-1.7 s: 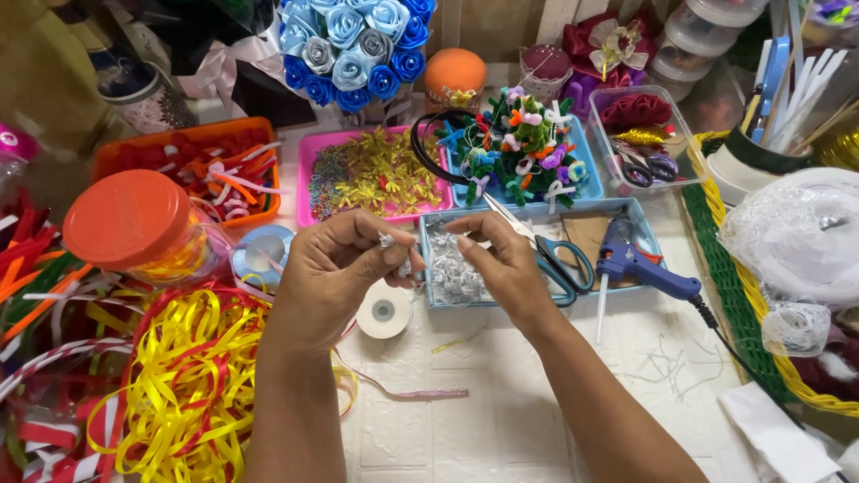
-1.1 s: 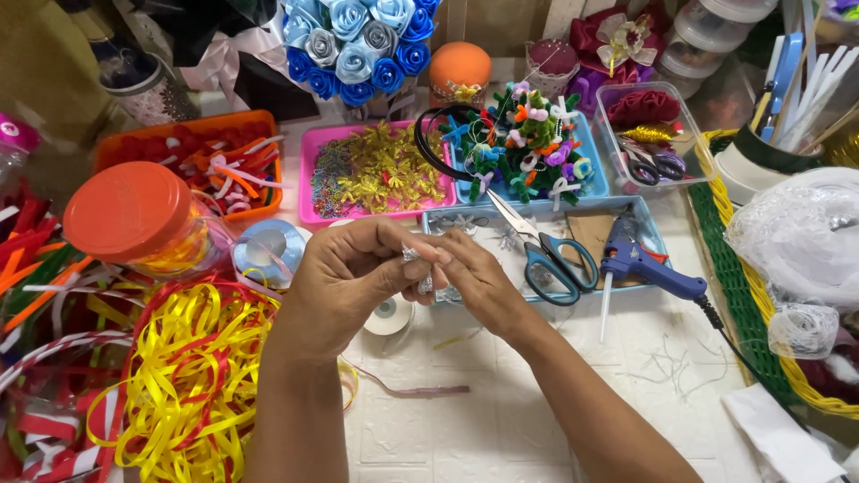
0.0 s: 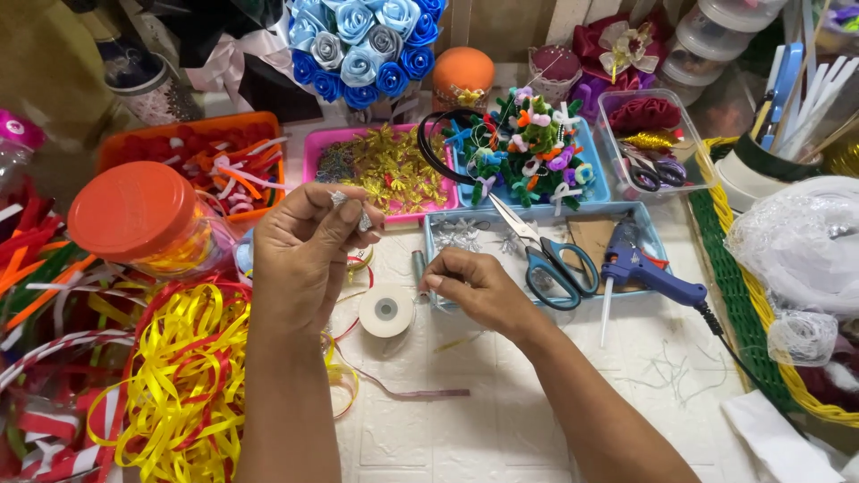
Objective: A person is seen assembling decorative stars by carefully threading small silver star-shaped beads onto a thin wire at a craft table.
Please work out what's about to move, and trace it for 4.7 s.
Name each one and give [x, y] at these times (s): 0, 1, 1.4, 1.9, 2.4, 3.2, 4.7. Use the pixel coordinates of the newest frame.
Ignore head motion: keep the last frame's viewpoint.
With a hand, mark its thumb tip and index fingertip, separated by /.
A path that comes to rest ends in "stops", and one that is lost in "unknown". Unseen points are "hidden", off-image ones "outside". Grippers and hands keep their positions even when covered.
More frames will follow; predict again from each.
small silver ribbon ornament: [352, 211] [339, 202] [347, 197] [378, 231] [511, 313] [486, 270] [418, 228]
thin silver thread: [400, 258] hidden hidden [452, 313] [470, 297] [502, 268] [466, 238]
left hand: [356, 203]/[360, 192] [341, 194]/[344, 184] [349, 189]/[351, 181] [377, 235]/[379, 229] [505, 314]/[510, 311] [485, 273]/[495, 262] [433, 233]/[437, 224]
right hand: [425, 278]/[423, 287] [476, 232]/[473, 243] [498, 252]/[493, 268] [546, 264]/[538, 283] [531, 277]/[529, 297] [527, 282]/[498, 296] [579, 208]/[502, 220]

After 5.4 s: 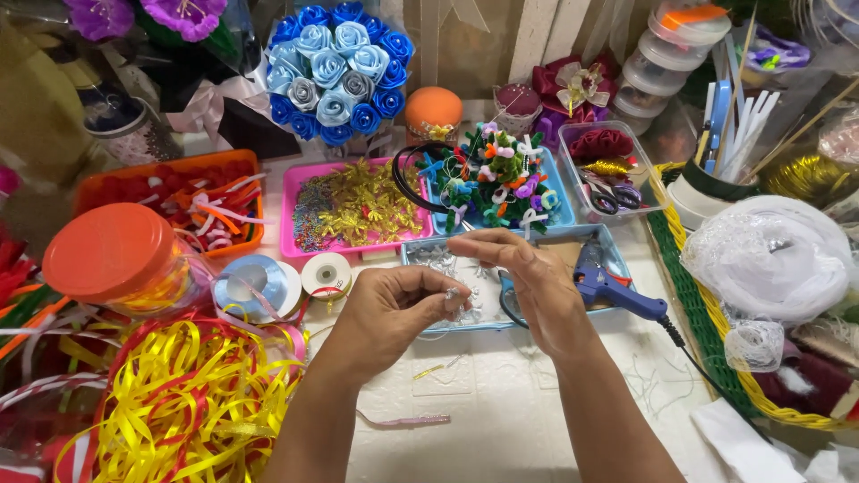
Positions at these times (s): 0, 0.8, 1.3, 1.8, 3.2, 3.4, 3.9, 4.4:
small silver ribbon ornament: [456, 299] [403, 273] [382, 260] [390, 264] [392, 260] [378, 255] [381, 259] [388, 261]
blue-handled scissors: [510, 287] [512, 270] [523, 266] [490, 343] [484, 350] [497, 355] [502, 351] [467, 330]
thin silver thread: [435, 335] [417, 340] [409, 340] [412, 344] stops
left hand: [464, 301]/[467, 292] [406, 272]/[415, 258] [385, 257]/[393, 244] [392, 264]/[397, 254] [396, 260]/[402, 245] [379, 256]/[387, 243] [384, 259]/[390, 246] [392, 261]/[399, 245]
right hand: [521, 246]/[456, 244] [528, 296]/[533, 273] [562, 302]/[562, 272] [535, 375]/[531, 346] [531, 384]/[530, 356] [543, 391]/[544, 361] [530, 390]/[538, 373] [494, 359]/[515, 346]

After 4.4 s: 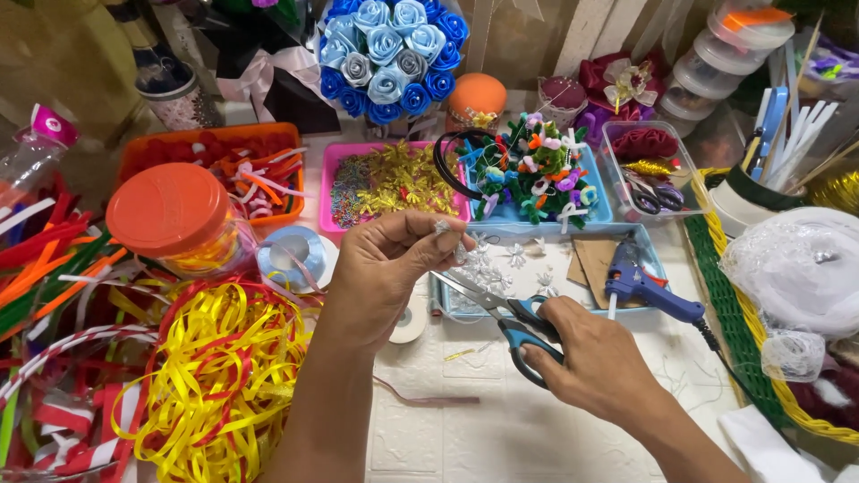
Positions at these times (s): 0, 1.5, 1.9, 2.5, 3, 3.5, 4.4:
small silver ribbon ornament: [450, 237] [492, 302] [487, 287] [495, 288] [493, 289] [495, 289] [465, 272]
blue-handled scissors: [509, 315] [581, 257] stops
thin silver thread: [462, 322] hidden [476, 315] [527, 270] [540, 264] [484, 315] [524, 255]
left hand: [455, 238]/[460, 223] [503, 304]/[508, 294] [499, 288]/[500, 282] [506, 289]/[509, 282] [505, 291]/[509, 283] [506, 291]/[507, 287] [471, 270]/[475, 264]
right hand: [528, 347]/[549, 336] [548, 295]/[514, 243] [502, 280]/[469, 252] [563, 263]/[552, 279] [596, 249]/[581, 263] [521, 291]/[483, 255] [587, 248]/[576, 262]

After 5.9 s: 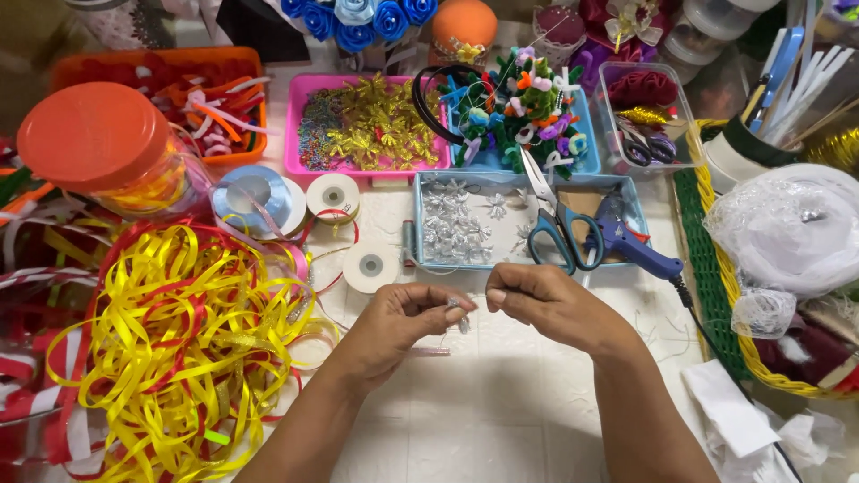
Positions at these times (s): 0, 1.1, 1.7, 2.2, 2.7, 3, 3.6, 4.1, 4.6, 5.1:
small silver ribbon ornament: [456, 314] [462, 309] [436, 279] [436, 279] [450, 297] [453, 294] [434, 278] [452, 290] [435, 280] [428, 272]
thin silver thread: [475, 299] [470, 297] [445, 283] [450, 285] [456, 288] [465, 287] [463, 285] [462, 283] [443, 288] hidden
left hand: [463, 314]/[468, 306] [468, 310]/[472, 302] [443, 274]/[442, 269] [436, 284]/[438, 278] [452, 299]/[457, 292] [455, 293]/[457, 286] [433, 281]/[435, 274] [452, 290]/[452, 291] [442, 279]/[441, 277] [428, 275]/[421, 282]
right hand: [496, 291]/[487, 310] [479, 296]/[473, 313] [455, 294]/[443, 300] [441, 309]/[429, 308] [463, 286]/[473, 304] [476, 282]/[479, 299] [433, 308]/[429, 315] [471, 281]/[475, 294] [451, 297]/[449, 306] [446, 293]/[448, 312]

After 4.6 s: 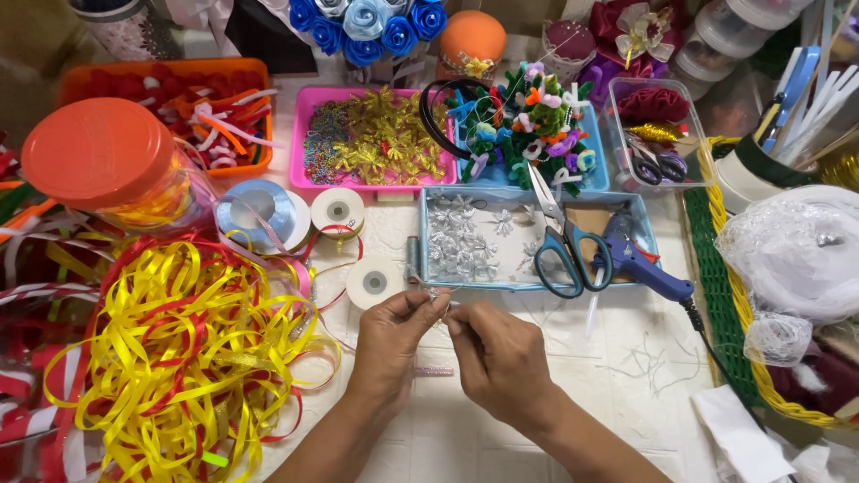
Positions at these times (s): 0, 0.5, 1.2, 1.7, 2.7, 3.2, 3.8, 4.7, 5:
small silver ribbon ornament: [440, 301] [433, 292] [444, 300] [451, 297] [456, 303] stops
thin silver thread: [448, 309] hidden hidden hidden hidden hidden hidden [465, 317] [480, 302]
left hand: [447, 299]/[446, 296] [433, 294]/[426, 301] [447, 301]/[448, 288] [450, 304]/[450, 283] [455, 310]/[458, 292] [457, 316]/[462, 297] [456, 313]/[464, 302] [459, 316]/[462, 324] [452, 314]/[451, 315]
right hand: [457, 320]/[454, 329] [451, 316]/[452, 335] [459, 307]/[455, 307] [467, 302]/[467, 314] [472, 309]/[475, 318] [477, 311]/[485, 327] [465, 310]/[483, 326] [470, 313]/[481, 332] [493, 285]/[475, 305]

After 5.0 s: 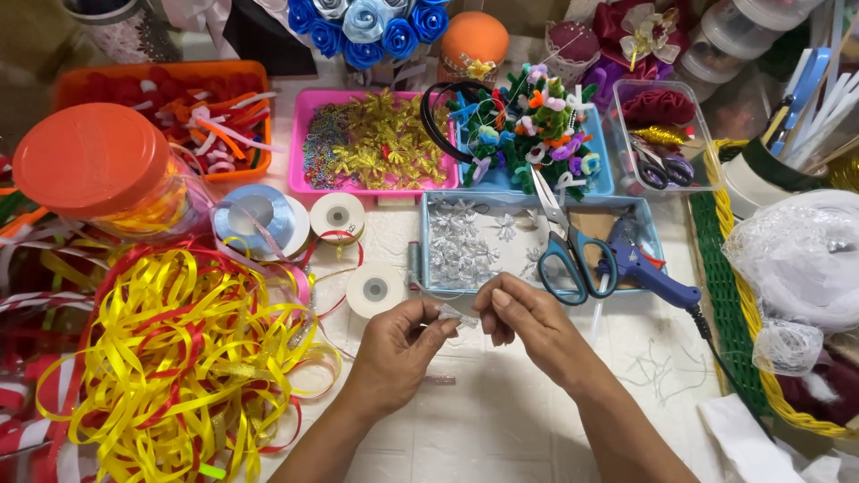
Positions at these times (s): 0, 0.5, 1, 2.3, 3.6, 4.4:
small silver ribbon ornament: [456, 317] [457, 317] [454, 310] [444, 302] [435, 301] [441, 306]
left hand: [453, 323]/[451, 324] [456, 323]/[457, 327] [449, 316]/[447, 320] [442, 303]/[448, 304] [441, 313]/[444, 291] [441, 316]/[442, 308]
right hand: [494, 294]/[476, 314] [478, 319]/[482, 333] [483, 299]/[475, 309] [484, 290]/[458, 296] [479, 309]/[473, 292] [453, 320]/[429, 319]

